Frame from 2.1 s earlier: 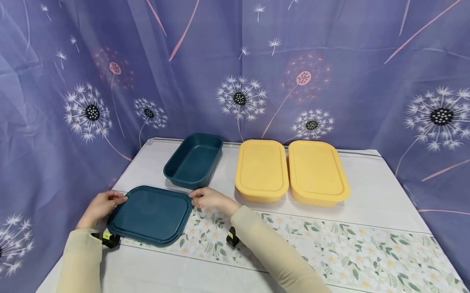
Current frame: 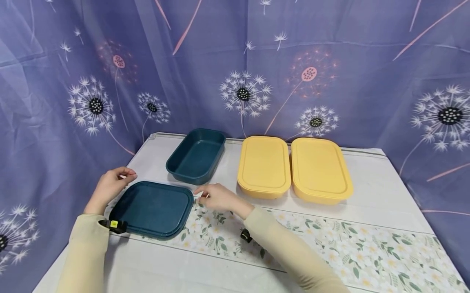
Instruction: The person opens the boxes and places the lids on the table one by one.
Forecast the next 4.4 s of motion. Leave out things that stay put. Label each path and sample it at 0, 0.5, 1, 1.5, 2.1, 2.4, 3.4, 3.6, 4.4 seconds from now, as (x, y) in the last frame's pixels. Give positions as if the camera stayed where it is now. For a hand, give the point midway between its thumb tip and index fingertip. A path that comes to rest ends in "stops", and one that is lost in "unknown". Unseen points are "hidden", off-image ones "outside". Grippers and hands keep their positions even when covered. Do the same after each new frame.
left hand: (138, 175) (158, 166) (179, 163) (200, 161) (221, 167) (230, 168) (245, 171) (245, 171) (248, 175)
right hand: (198, 197) (212, 192) (226, 184) (245, 179) (261, 176) (266, 176) (263, 187) (264, 189) (274, 189)

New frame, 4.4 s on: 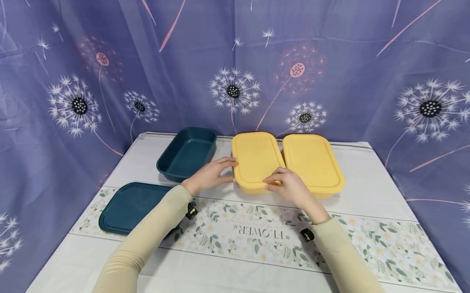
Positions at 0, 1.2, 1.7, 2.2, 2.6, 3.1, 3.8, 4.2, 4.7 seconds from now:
left hand: (240, 172) (244, 173) (243, 170) (243, 172) (246, 174) (252, 178) (252, 178) (239, 171) (242, 173)
right hand: (266, 185) (277, 185) (263, 189) (268, 188) (278, 184) (289, 176) (290, 176) (286, 178) (291, 177)

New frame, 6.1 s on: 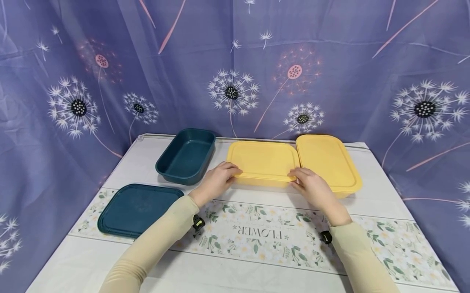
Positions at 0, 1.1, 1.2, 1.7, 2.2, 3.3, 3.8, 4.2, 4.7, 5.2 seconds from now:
left hand: (242, 176) (235, 172) (232, 170) stops

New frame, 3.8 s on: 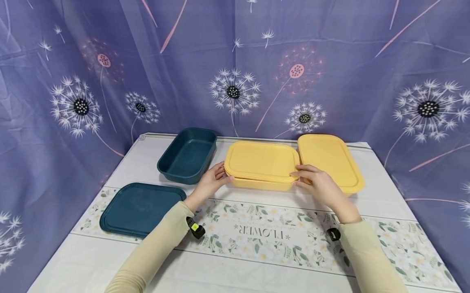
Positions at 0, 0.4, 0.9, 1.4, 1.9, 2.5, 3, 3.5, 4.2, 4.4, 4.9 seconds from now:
yellow lid: (262, 160) (262, 160) (262, 160) (261, 159) (257, 160) (257, 161) (257, 163) (256, 167) (256, 169) stops
left hand: (232, 168) (233, 168) (233, 167) (232, 167) (229, 167) (229, 166) (227, 170) (226, 174) (223, 174) stops

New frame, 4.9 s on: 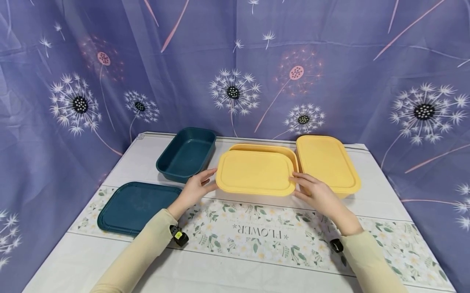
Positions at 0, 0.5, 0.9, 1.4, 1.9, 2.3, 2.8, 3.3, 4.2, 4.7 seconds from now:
yellow lid: (256, 173) (256, 172) (256, 174) (256, 178) (256, 176) (257, 175) (257, 170) (258, 171) (255, 184) (255, 192)
left hand: (221, 176) (223, 175) (222, 178) (219, 180) (218, 177) (216, 173) (214, 168) (213, 166) (214, 172) (216, 179)
right hand: (293, 185) (294, 183) (295, 186) (296, 189) (299, 186) (302, 181) (304, 176) (307, 174) (302, 177) (298, 181)

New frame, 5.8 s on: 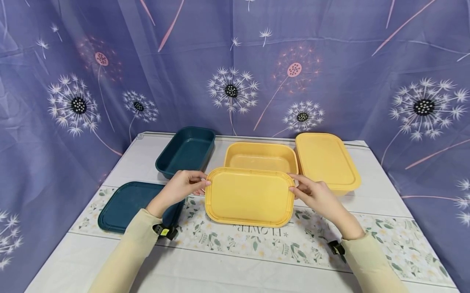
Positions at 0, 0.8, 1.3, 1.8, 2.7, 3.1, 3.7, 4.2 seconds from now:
yellow lid: (250, 197) (248, 209) (245, 216) (245, 220) (243, 222) stops
left hand: (213, 184) (215, 191) (214, 197) (214, 200) stops
right hand: (291, 183) (286, 191) (283, 198) (283, 201) (281, 205) (282, 205) stops

